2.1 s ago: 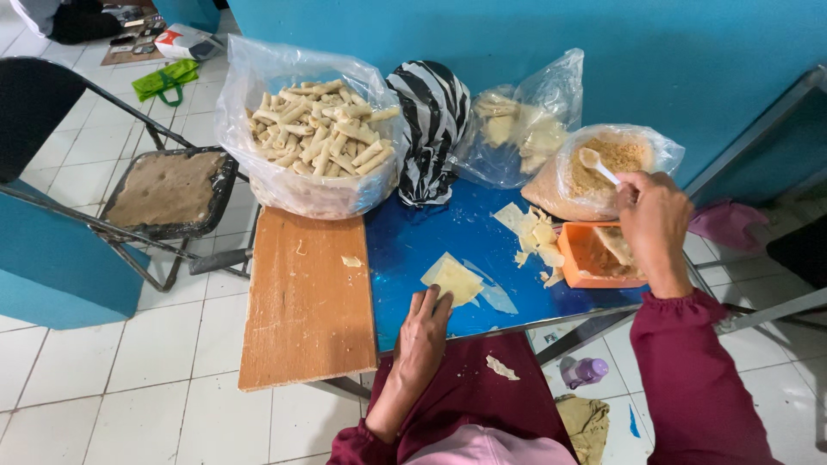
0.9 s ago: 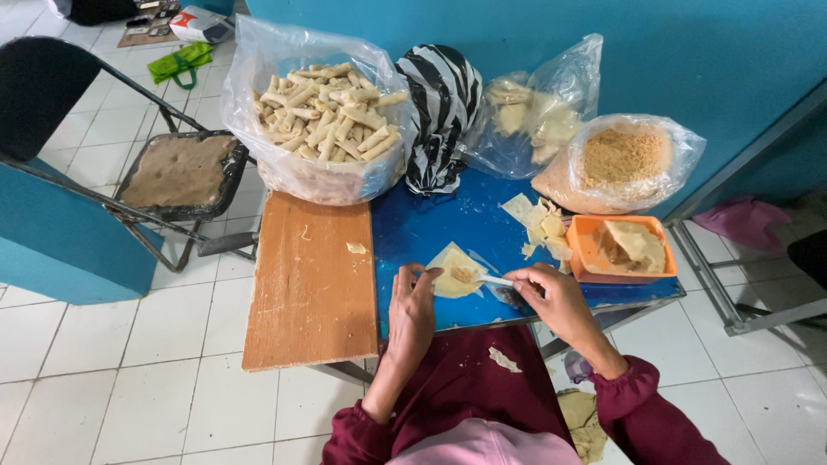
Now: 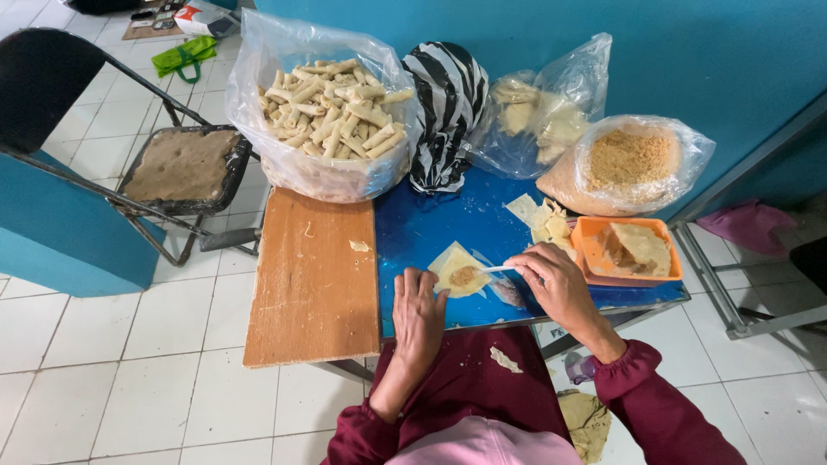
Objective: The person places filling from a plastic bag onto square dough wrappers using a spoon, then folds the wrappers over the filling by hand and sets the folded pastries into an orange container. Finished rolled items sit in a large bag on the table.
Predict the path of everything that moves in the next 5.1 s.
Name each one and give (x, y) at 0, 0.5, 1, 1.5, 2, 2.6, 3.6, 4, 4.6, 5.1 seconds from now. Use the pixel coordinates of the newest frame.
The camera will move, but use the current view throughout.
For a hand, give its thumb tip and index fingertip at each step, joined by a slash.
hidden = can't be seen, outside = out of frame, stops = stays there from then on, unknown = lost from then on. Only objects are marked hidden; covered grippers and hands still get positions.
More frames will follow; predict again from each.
white plastic spoon: (491, 270) (523, 239) (612, 172) (618, 177) stops
left hand: (444, 291)/(435, 279) (441, 289)/(436, 286) (439, 288)/(434, 285) (440, 284)/(439, 285) (453, 283)/(446, 274) (450, 275)/(451, 277) (457, 286)/(457, 271) (454, 269)/(454, 270) stops
right hand: (519, 268)/(512, 263) (559, 252)/(553, 240) (619, 194)/(621, 174) (487, 285)/(495, 274) (478, 293)/(473, 276) (471, 270)/(470, 264) (484, 283)/(472, 277) (465, 277)/(469, 268) (462, 274)/(464, 266) (469, 276)/(468, 262)

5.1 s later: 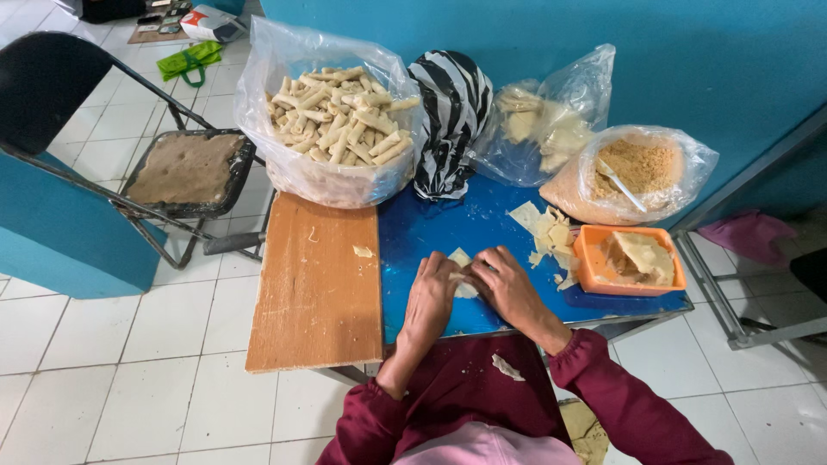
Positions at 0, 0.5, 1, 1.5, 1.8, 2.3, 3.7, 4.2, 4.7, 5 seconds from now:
white plastic spoon: (622, 186) (622, 186) (622, 186) (622, 186) (622, 186) (623, 182) (499, 295) (500, 293) (624, 181) (635, 193)
square dough wrapper: (460, 266) (455, 264) (456, 261) (359, 98) hidden hidden hidden hidden hidden hidden
square dough wrapper: hidden hidden (463, 282) (470, 273) (476, 274) (483, 285) (469, 291) stops
left hand: (458, 279)/(459, 271) (451, 281)/(437, 262) (451, 281)/(436, 268) (449, 276)/(445, 267) (461, 270)/(460, 260) (463, 283)/(459, 271) (450, 308)/(444, 283) (456, 303)/(452, 276) (467, 314)/(459, 286) (467, 319)/(460, 290)
right hand: (471, 282)/(471, 269) (481, 276)/(465, 258) (462, 262)/(457, 253) (498, 125)/(477, 106) (632, 161)/(620, 145) (640, 199)/(640, 188) (523, 300)/(519, 291) (539, 303)/(531, 292) (633, 182)/(637, 181) (507, 293)/(506, 282)

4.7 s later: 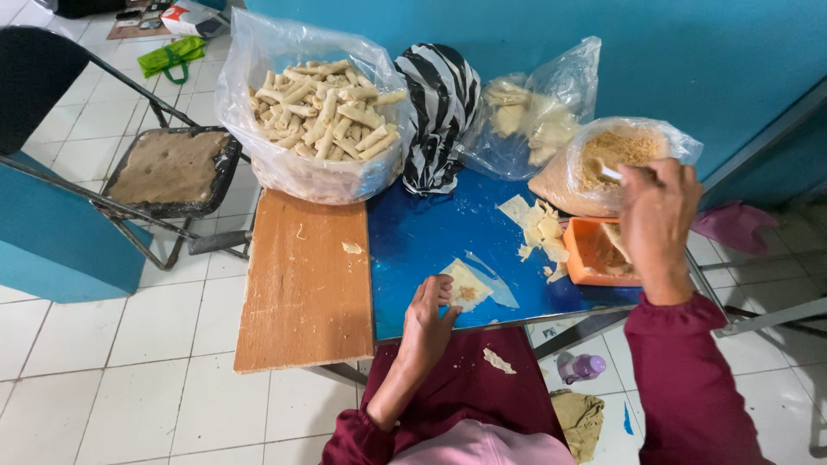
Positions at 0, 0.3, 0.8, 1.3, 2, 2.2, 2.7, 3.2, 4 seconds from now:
left hand: (459, 309)/(450, 281) (459, 313)/(451, 285) (461, 314)/(453, 284) (464, 314)/(453, 285) (467, 317)/(456, 285) (467, 317)/(455, 287) (449, 287)/(451, 288) (457, 297)/(453, 289) (450, 282)/(452, 280)
right hand: (620, 174)/(624, 173) (498, 287)/(497, 276) (490, 299)/(493, 283) (487, 291)/(485, 280) (478, 307)/(473, 286) (477, 302)/(477, 289) (471, 286)/(469, 277) (465, 295)/(465, 284) (462, 289)/(463, 279)

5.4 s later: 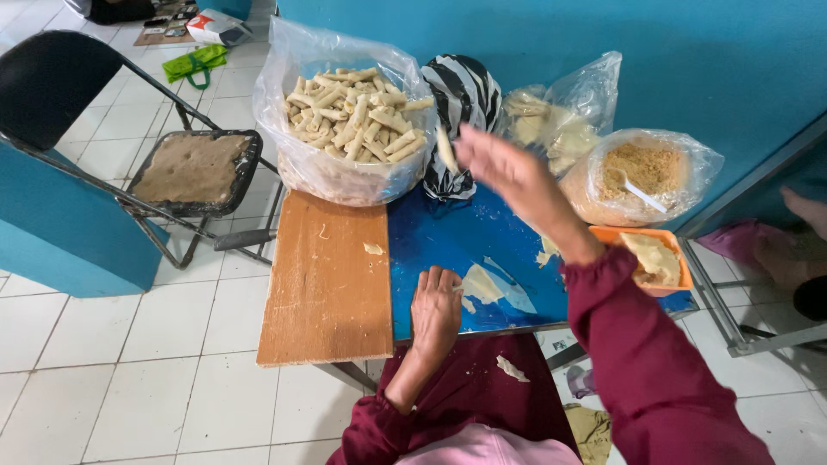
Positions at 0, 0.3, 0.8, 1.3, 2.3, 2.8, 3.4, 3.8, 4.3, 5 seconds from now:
white plastic spoon: (643, 195) (639, 194) (632, 191) (633, 188) (498, 304) (502, 308) (624, 185) (636, 195) stops
left hand: (459, 292)/(456, 282) (460, 284)/(457, 280) (470, 283)/(470, 281) (451, 296)/(450, 295) (458, 304)/(453, 289) (467, 303)/(461, 288) (470, 313)/(467, 292) (471, 314)/(471, 293) (471, 311)/(473, 295) (471, 300)/(472, 297)
right hand: (478, 165)/(468, 129) (577, 132)/(556, 120) (647, 201)/(646, 195) (647, 195)/(647, 187) (521, 319)/(518, 307) (530, 332)/(523, 315) (636, 200)/(633, 187) (501, 319)/(506, 304) (494, 307)/(491, 297) (483, 295)/(483, 291)

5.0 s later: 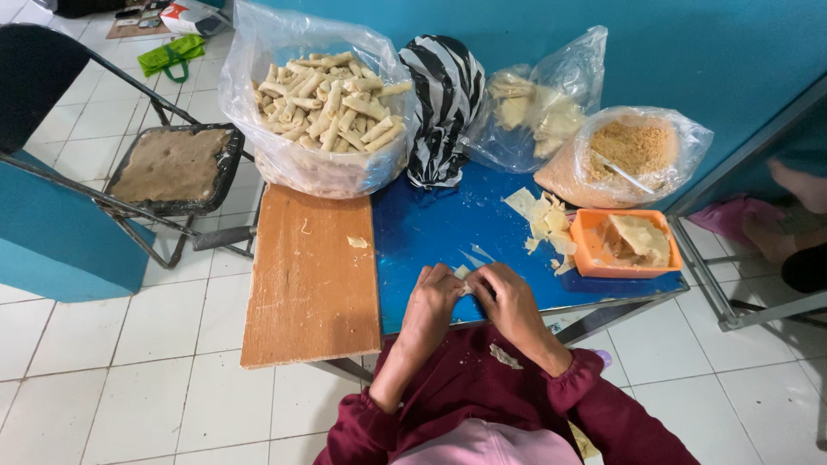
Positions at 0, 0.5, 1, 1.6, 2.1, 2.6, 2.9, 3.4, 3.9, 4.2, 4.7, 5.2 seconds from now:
square dough wrapper: (464, 282) (465, 282) (462, 282) (458, 282) (458, 278) (460, 268) (454, 267) (373, 67) hidden hidden hidden hidden
left hand: (462, 289)/(462, 286) (456, 280)/(456, 279) (458, 282)/(457, 281) (459, 285)/(456, 279) (455, 286)/(458, 271) (455, 266)/(454, 262) (444, 263)/(444, 252) (445, 265)/(436, 252) (451, 268)/(443, 258) (453, 269)/(445, 258) (454, 272)/(444, 254) (456, 276)/(447, 257)
right hand: (474, 284)/(473, 279) (467, 299)/(469, 286) (468, 283)/(471, 274) (466, 282)/(469, 279) (476, 280)/(470, 271) (488, 281)/(470, 262) (476, 278)/(470, 267) (436, 80)/(422, 50) (501, 195)/(501, 166) (471, 173)/(473, 148) (479, 144)/(493, 111) (509, 108)/(521, 87)

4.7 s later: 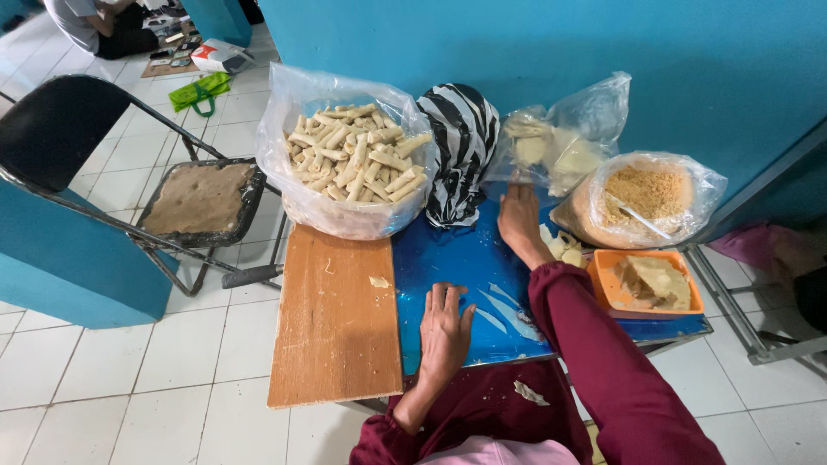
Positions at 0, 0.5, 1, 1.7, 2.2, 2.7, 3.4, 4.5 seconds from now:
stack of dough wrappers: hidden hidden hidden (444, 270) (452, 289) (453, 281) (454, 280) (448, 288)
left hand: (473, 307)/(462, 290) (474, 311)/(465, 293) (476, 310)/(467, 294) (442, 293)/(445, 269) (448, 290)/(445, 276) (431, 294)/(439, 273) (445, 290)/(444, 265) (426, 299)/(426, 273)
right hand: (495, 181)/(508, 151) (523, 146)/(534, 126) (537, 146)/(549, 121) (449, 280)/(440, 239) (496, 165)/(527, 138) (472, 214)/(482, 174) (467, 291)/(470, 281) (487, 275)/(480, 262)

